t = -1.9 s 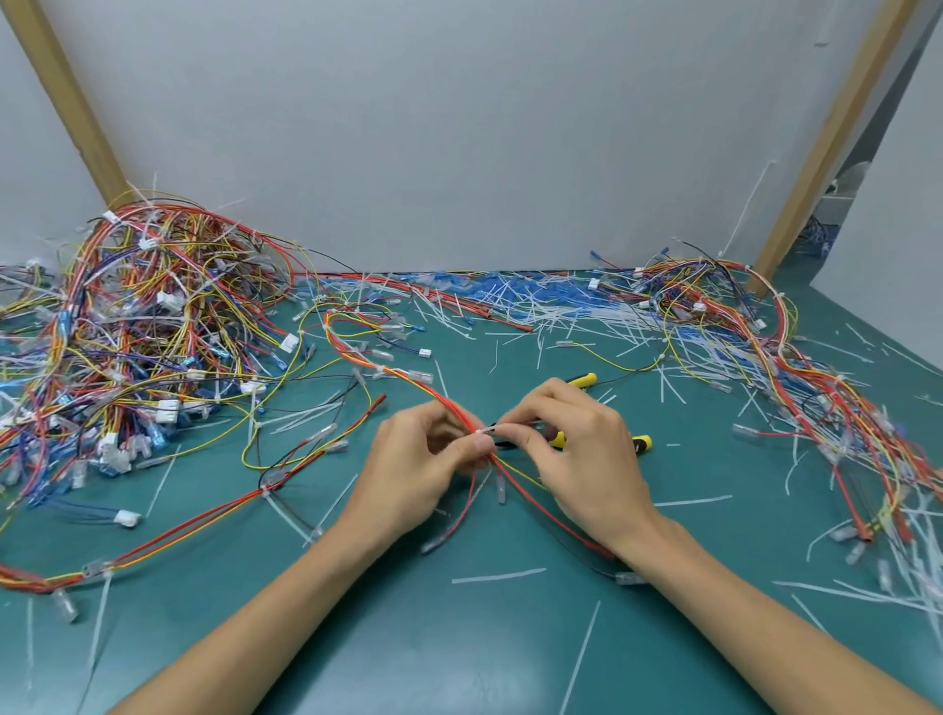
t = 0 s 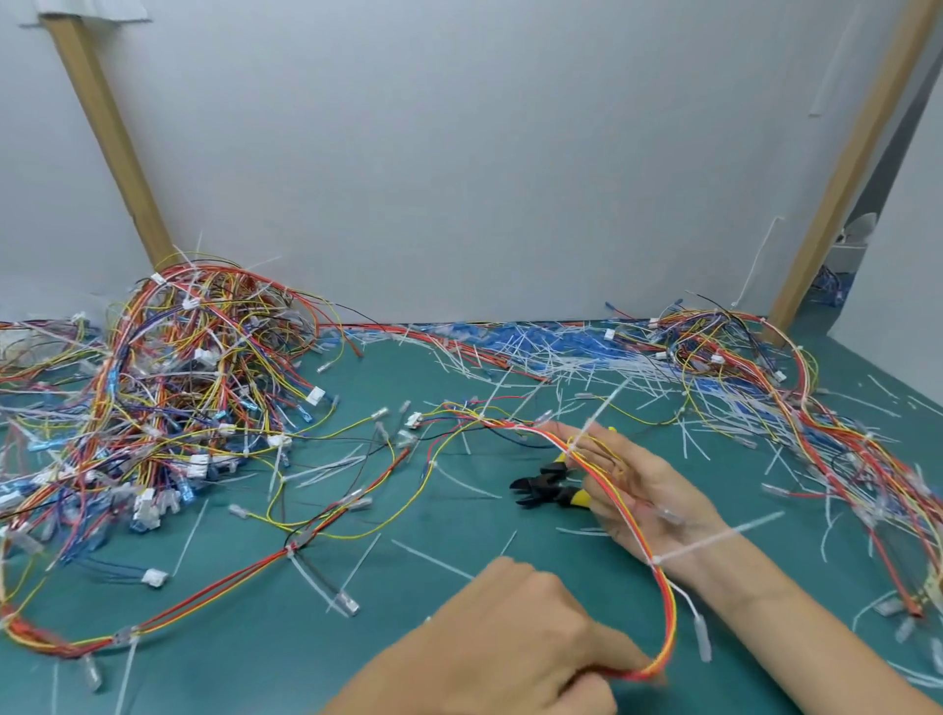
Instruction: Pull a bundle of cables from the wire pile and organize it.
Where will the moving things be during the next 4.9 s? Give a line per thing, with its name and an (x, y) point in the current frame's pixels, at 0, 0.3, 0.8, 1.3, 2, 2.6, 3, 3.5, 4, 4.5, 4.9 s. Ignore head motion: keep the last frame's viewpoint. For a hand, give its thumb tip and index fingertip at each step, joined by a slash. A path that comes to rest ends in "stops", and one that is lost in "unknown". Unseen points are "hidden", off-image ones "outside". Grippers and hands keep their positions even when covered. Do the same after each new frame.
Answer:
red and yellow cable bundle: (648, 553) (616, 509) (631, 554) (605, 571) (522, 456) (465, 523) (444, 546) (427, 542) (424, 544) (428, 534) (429, 526)
left hand: (584, 651)/(612, 637) (544, 602)/(531, 585) (637, 655)/(615, 684) (601, 603)/(625, 584) (483, 425)/(486, 402) (468, 429)/(476, 413) (483, 441)/(493, 427) (439, 429)/(468, 417) (433, 423)/(456, 405) (442, 430)/(473, 417) (457, 430)/(491, 422)
right hand: (586, 427)/(539, 429) (588, 446)/(528, 449) (573, 433)/(521, 470) (551, 510)/(514, 474) (547, 488)/(506, 437) (592, 421)/(579, 414) (525, 360)/(525, 378) (488, 340)/(497, 378) (514, 457)/(528, 452) (501, 351)/(486, 380) (496, 338)/(495, 360)

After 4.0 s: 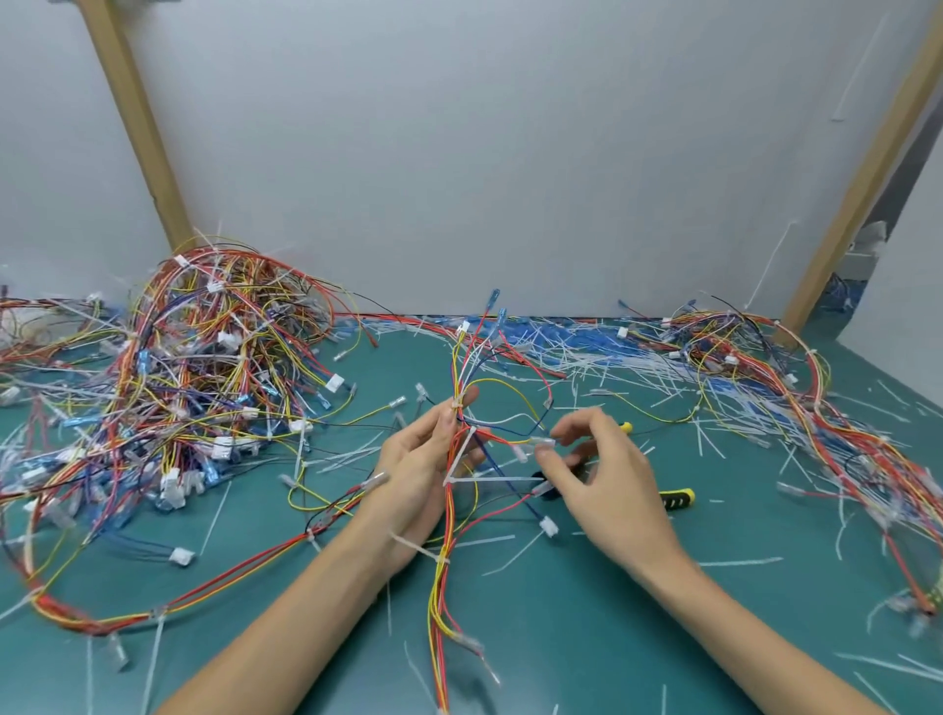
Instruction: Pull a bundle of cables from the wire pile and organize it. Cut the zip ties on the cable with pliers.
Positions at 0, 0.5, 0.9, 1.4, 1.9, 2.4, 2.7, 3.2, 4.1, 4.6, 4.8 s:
red and yellow cable bundle: (448, 531) (452, 522) (454, 513) (455, 517) (451, 526) (455, 527) (462, 530) (460, 537) (439, 496) (351, 308) (362, 424)
yellow and black pliers: (592, 475) (592, 475) (592, 475) (592, 475) (592, 475) (592, 475) (592, 475) (592, 475) (592, 475) (592, 475) (624, 462)
left hand: (459, 413)/(481, 395) (468, 420)/(498, 407) (483, 420)/(517, 413) (498, 430)/(525, 427) (483, 441)/(510, 433) (490, 442)/(517, 439) (504, 445)/(527, 445) (502, 454)/(523, 448) (491, 377)/(495, 386) (558, 222)/(573, 241) (529, 398)/(543, 403)
right hand: (538, 449)/(552, 444) (529, 343)/(511, 372) (522, 330)/(522, 352) (528, 331)/(522, 344) (540, 352)/(513, 345) (545, 342)/(542, 351) (547, 339)/(550, 349) (565, 333)/(555, 339) (583, 490)/(582, 432) (577, 486)/(580, 447) (606, 470)/(623, 453)

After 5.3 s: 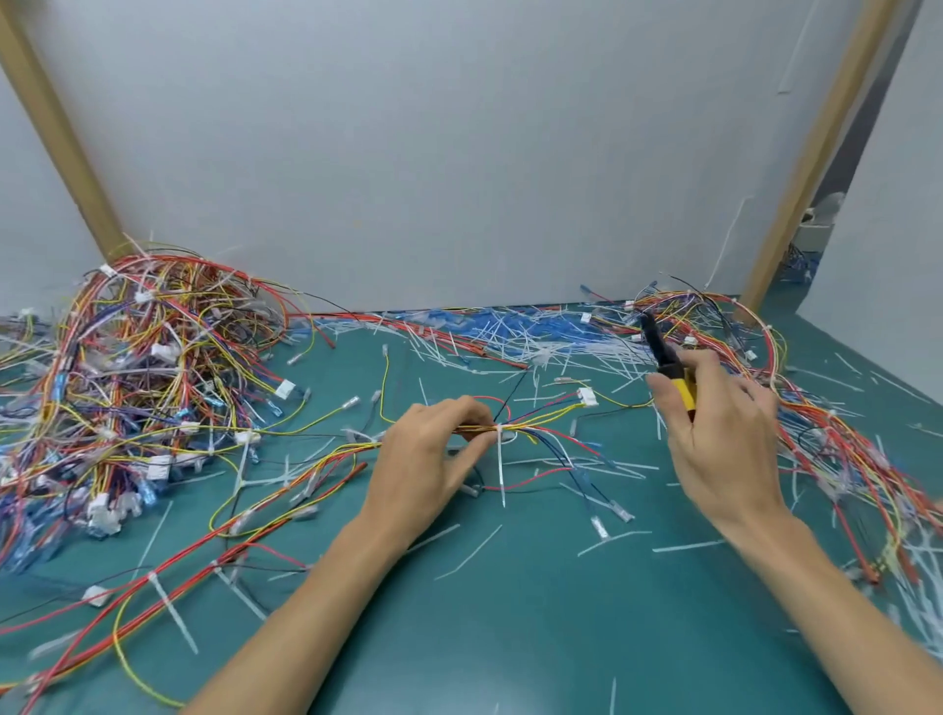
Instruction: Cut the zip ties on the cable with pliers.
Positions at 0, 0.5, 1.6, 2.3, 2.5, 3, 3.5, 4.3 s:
red and yellow cable bundle: (324, 464) (332, 477) (330, 472) (351, 483) (348, 483) (347, 483) (349, 484) (354, 481)
yellow and black pliers: (673, 376) (660, 385) (606, 429) (588, 457) (587, 457) (585, 457) (587, 463) (596, 444)
left hand: (498, 435)/(490, 429) (517, 453)/(516, 445) (484, 427)/(478, 429) (520, 448)/(507, 449) (518, 445)/(506, 450) (504, 437)/(500, 441) (514, 441)/(501, 449) (511, 442)/(504, 441)
right hand: (658, 370)/(672, 368) (681, 367)/(641, 374) (589, 438)/(623, 444) (600, 477)/(606, 447) (588, 471)/(603, 449) (587, 473)/(625, 473) (587, 472)/(630, 475) (597, 454)/(625, 460)

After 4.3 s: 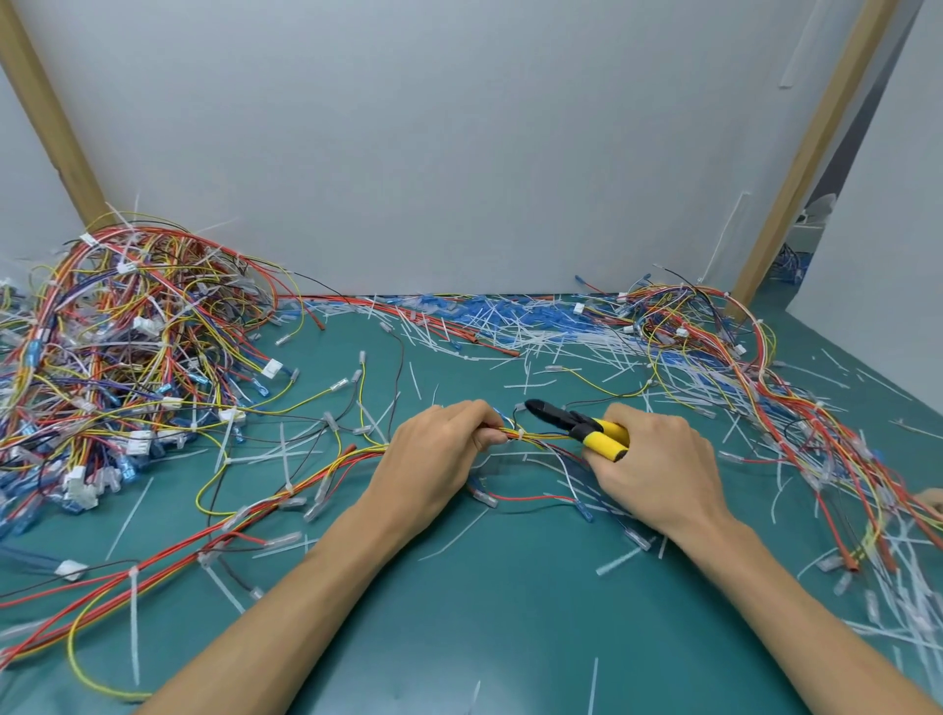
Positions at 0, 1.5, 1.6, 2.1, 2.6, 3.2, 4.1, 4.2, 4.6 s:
red and yellow cable bundle: (342, 461) (450, 428) (457, 427) (429, 443) (419, 451) (429, 450) (332, 460) (336, 457) (341, 452)
yellow and black pliers: (586, 431) (647, 389) (638, 394) (623, 395) (613, 403) (625, 400) (518, 472) (533, 460) (557, 436)
left hand: (502, 426)/(494, 425) (474, 439)/(483, 401) (468, 429)/(477, 410) (473, 436)/(474, 425) (462, 417)/(459, 461) (469, 437)/(459, 444) (462, 427)/(456, 426) (465, 425)/(456, 427) (469, 430)/(454, 435)
right hand: (587, 441)/(615, 448) (595, 417)/(612, 417) (582, 428)/(603, 424) (574, 432)/(592, 431) (564, 435)/(588, 434) (574, 420)/(604, 426) (533, 493)/(546, 453) (544, 489)/(568, 449) (575, 470)/(595, 430)

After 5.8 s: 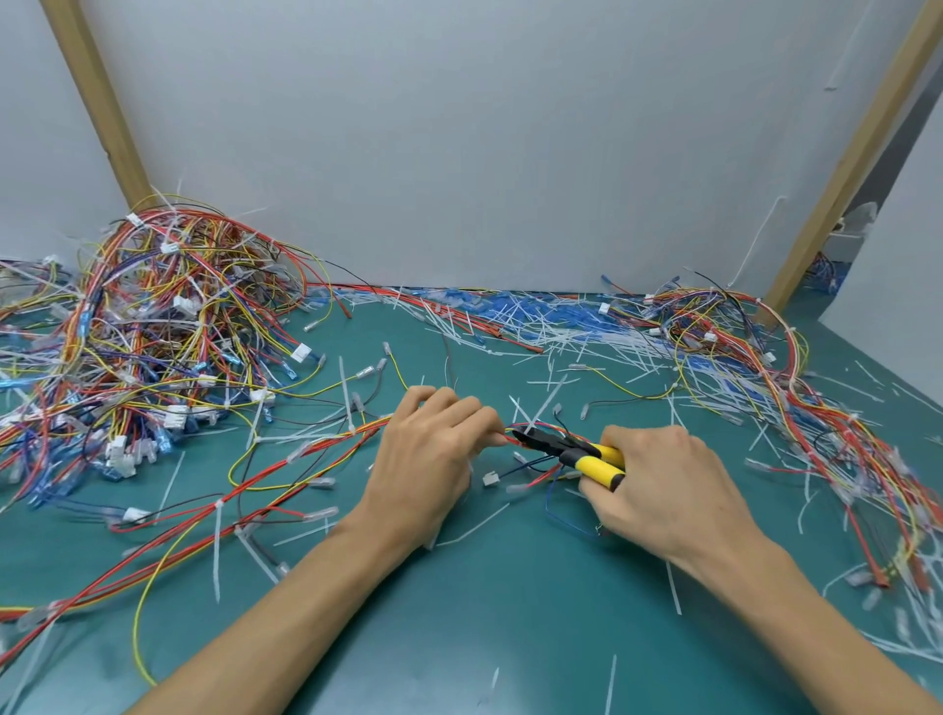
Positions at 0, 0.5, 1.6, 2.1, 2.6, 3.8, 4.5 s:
red and yellow cable bundle: (368, 431) (374, 443) (372, 450) (364, 434) (356, 439) (365, 423) (355, 415)
yellow and black pliers: (575, 454) (579, 466) (578, 470) (623, 408) (600, 425) (637, 420) (565, 461)
left hand: (499, 420)/(489, 434) (490, 436)/(500, 449) (499, 447)/(504, 462) (487, 421)/(493, 423) (484, 409)/(487, 400) (507, 411)/(505, 413) (496, 429)/(501, 412)
right hand: (584, 471)/(620, 473) (590, 488)/(624, 491) (578, 480)/(607, 485) (602, 423)/(597, 426) (565, 444)/(575, 437) (594, 425)/(578, 409) (577, 484)/(542, 433)

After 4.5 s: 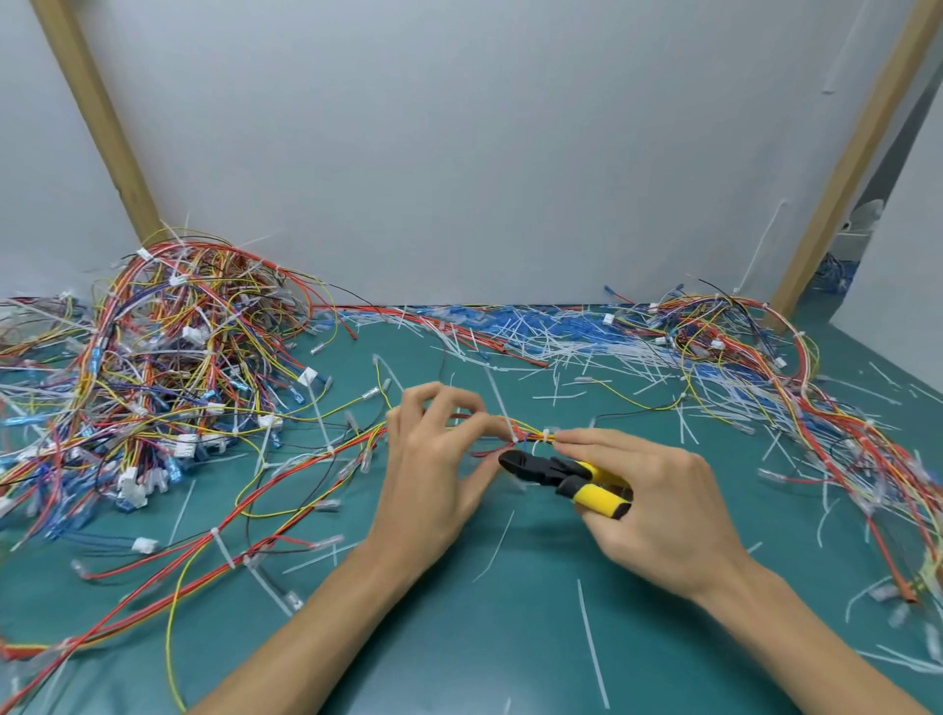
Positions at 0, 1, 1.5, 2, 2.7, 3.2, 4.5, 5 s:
red and yellow cable bundle: (361, 439) (368, 459) (370, 430) (371, 433) (372, 460) (365, 482) (365, 475) (369, 469)
yellow and black pliers: (572, 479) (596, 459) (613, 446) (590, 469) (587, 480) (570, 473) (614, 438) (616, 433)
left hand: (502, 448)/(506, 431) (511, 444)/(505, 445) (511, 438)/(519, 451) (517, 439)/(505, 442) (529, 469)/(487, 437) (515, 466)/(486, 461) (519, 461)/(496, 442) (532, 450)/(511, 408)
right hand: (585, 503)/(548, 452) (607, 484)/(580, 436) (624, 477)/(616, 456) (603, 498)/(598, 478) (591, 503)/(614, 491) (570, 487)/(599, 490) (596, 446)/(625, 466) (581, 443)/(598, 446)

